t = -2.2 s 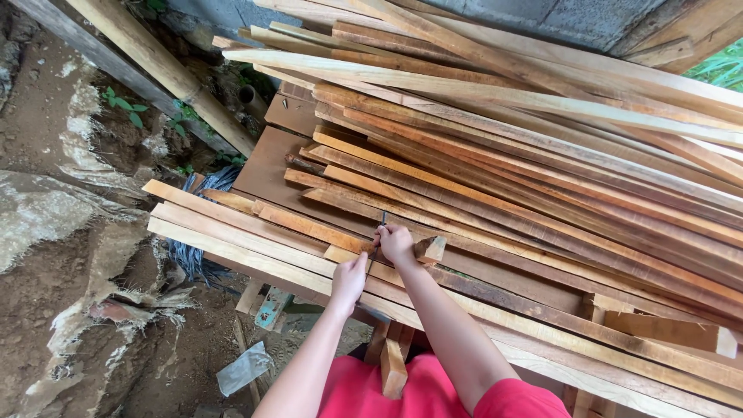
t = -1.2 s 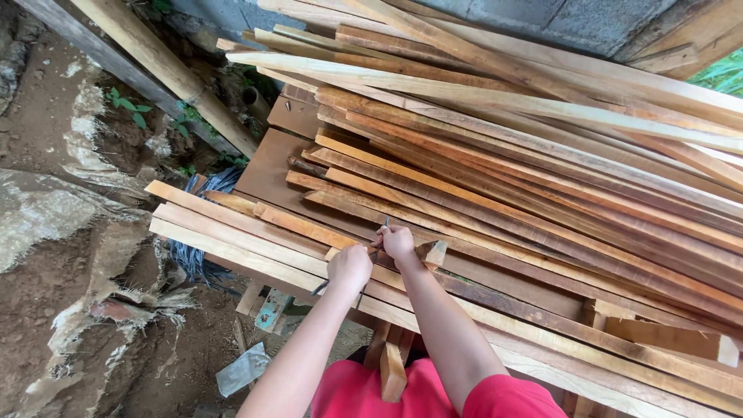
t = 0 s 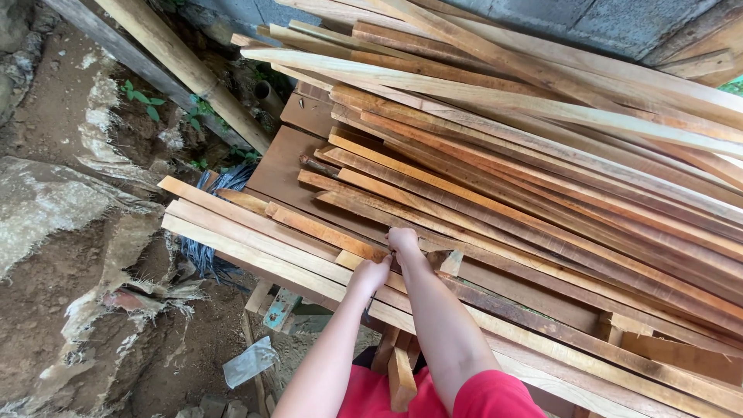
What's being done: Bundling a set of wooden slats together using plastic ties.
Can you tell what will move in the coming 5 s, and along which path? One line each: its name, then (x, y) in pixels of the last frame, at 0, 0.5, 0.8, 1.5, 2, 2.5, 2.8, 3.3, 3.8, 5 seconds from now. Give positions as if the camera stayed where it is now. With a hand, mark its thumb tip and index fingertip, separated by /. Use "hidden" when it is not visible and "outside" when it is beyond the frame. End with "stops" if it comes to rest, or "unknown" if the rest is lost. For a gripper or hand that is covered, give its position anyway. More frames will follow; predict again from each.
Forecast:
right hand: (390, 256)/(385, 247) (398, 228)/(389, 235) (389, 251)/(386, 262) (398, 211)/(391, 217) (389, 256)/(397, 249) (384, 249)/(386, 250) (384, 242)/(384, 246) (406, 208)/(404, 204) (386, 253)/(387, 252) (385, 252)/(387, 251)

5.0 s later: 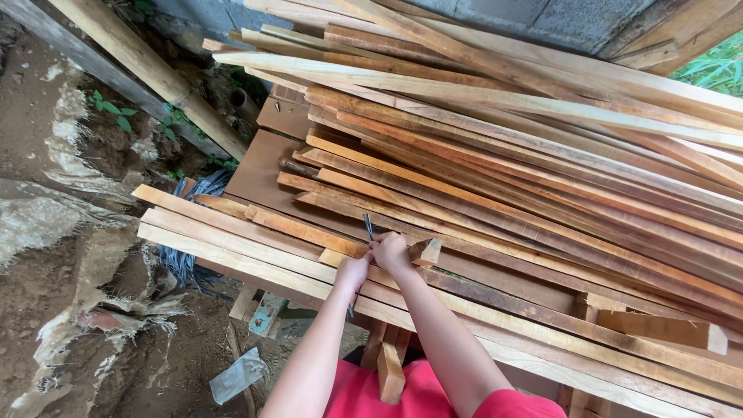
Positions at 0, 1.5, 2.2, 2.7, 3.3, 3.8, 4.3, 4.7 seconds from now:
black plastic tie: (370, 236) (362, 273) (372, 249) (372, 252) (367, 238) (373, 237) (373, 236) (371, 251)
left hand: (377, 255)/(368, 267) (365, 237)/(370, 251) (372, 256)/(367, 276) (375, 251)/(366, 268) (372, 254)/(365, 267) (372, 252)/(369, 270) (370, 256)/(371, 274) (326, 238)/(339, 248)
right hand: (371, 247)/(373, 246) (374, 248)/(374, 246) (377, 232)/(371, 237) (376, 242)/(373, 238) (371, 243)/(370, 244) (369, 236)/(374, 236) stops

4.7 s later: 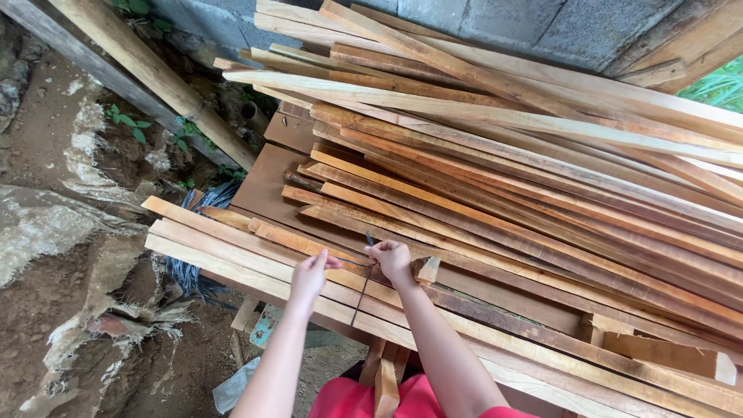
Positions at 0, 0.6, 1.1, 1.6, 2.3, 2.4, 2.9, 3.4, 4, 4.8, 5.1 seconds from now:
left hand: (324, 252)/(337, 262) (359, 213)/(365, 203) (358, 256)/(361, 255) (367, 254)/(366, 255) (367, 257)/(367, 257) (366, 255)/(365, 255) (372, 253)/(369, 254) (376, 237)/(367, 242) (370, 238)/(363, 239) (371, 233)/(365, 234) (375, 233)/(370, 234)
right hand: (368, 250)/(371, 253) (370, 248)/(368, 259) (375, 246)/(368, 251) (374, 246)/(368, 250) (373, 253)/(368, 253) (373, 255)/(374, 256) (371, 261)/(375, 261) (376, 256)/(378, 255) (375, 275)/(381, 283) (378, 272)/(377, 268) (370, 254)/(374, 255)

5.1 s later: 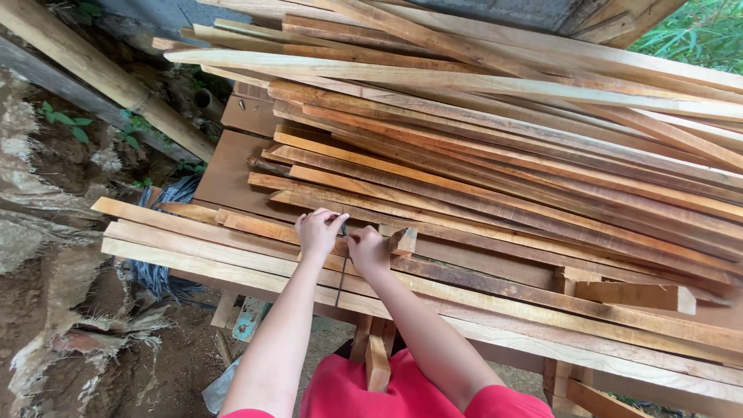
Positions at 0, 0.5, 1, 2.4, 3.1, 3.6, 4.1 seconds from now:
left hand: (348, 216)/(342, 217) (349, 239)/(343, 238) (350, 241)/(341, 241) (350, 289)/(336, 257) (158, 274)/(158, 261) (103, 270)/(101, 268) (161, 270)/(164, 269)
right hand: (345, 238)/(349, 238) (347, 222)/(345, 227) (354, 219)/(353, 222) (353, 297)/(358, 259) (172, 271)/(177, 252) (144, 289)/(153, 297) (165, 288)/(184, 300)

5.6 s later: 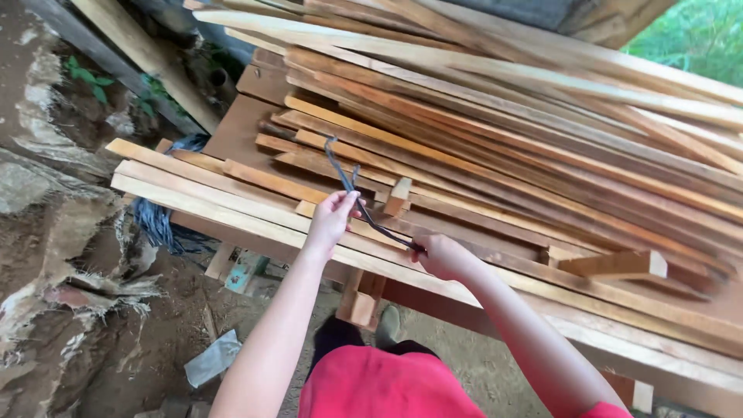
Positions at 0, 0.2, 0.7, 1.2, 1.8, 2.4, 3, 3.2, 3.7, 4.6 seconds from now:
black plastic tie: (362, 209) (393, 200) (467, 224) (501, 235) (498, 235) (449, 321) (465, 232) (465, 235) (513, 237) (500, 248)
left hand: (354, 194)/(358, 195) (399, 207)/(399, 207) (473, 240)/(469, 240) (485, 254)/(469, 231) (479, 253)/(465, 233) (443, 221)/(437, 227) (484, 237)/(460, 238) (502, 249)/(473, 251) (537, 243)/(518, 260) (515, 255)/(512, 256)
right hand: (420, 258)/(417, 261) (429, 271)/(424, 263) (468, 249)/(460, 249) (501, 251)/(502, 254) (500, 252)/(500, 253) (465, 331)/(461, 336) (461, 309)/(453, 315) (450, 317)/(448, 321) (465, 328)/(462, 337) (511, 319)/(504, 333)

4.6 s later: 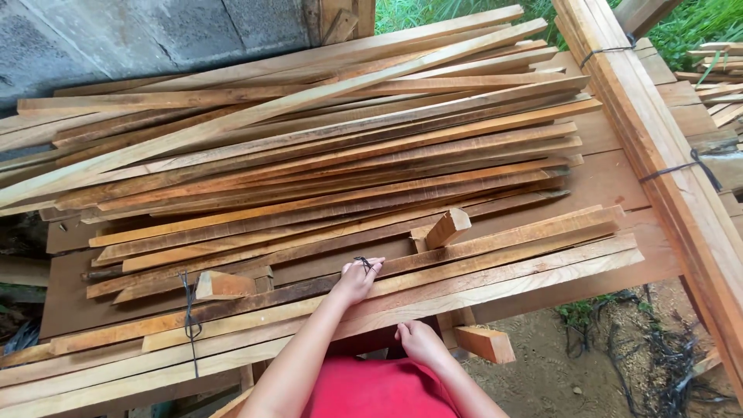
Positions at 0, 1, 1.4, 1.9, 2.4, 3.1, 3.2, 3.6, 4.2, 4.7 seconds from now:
black plastic tie: (365, 265) (374, 258) (372, 260) (374, 259) (374, 251) (386, 279) (386, 280) (372, 265) (397, 272) (380, 253)
left hand: (379, 265)/(383, 264) (386, 256)/(386, 278) (379, 256)/(389, 271) (380, 259)/(391, 272) (373, 252)/(381, 259) (376, 259)/(379, 270) (375, 260)/(379, 272) (366, 251)/(373, 260) (378, 254)/(378, 254) (372, 254)/(372, 263)
right hand: (402, 326)/(402, 343) (405, 268)/(402, 279) (411, 338)/(419, 338) (399, 343)/(403, 348) (397, 328)/(404, 345) (380, 251)/(382, 264) (381, 247)/(381, 261) (372, 276)/(380, 264) (397, 279)/(392, 281) (379, 249)/(380, 251)

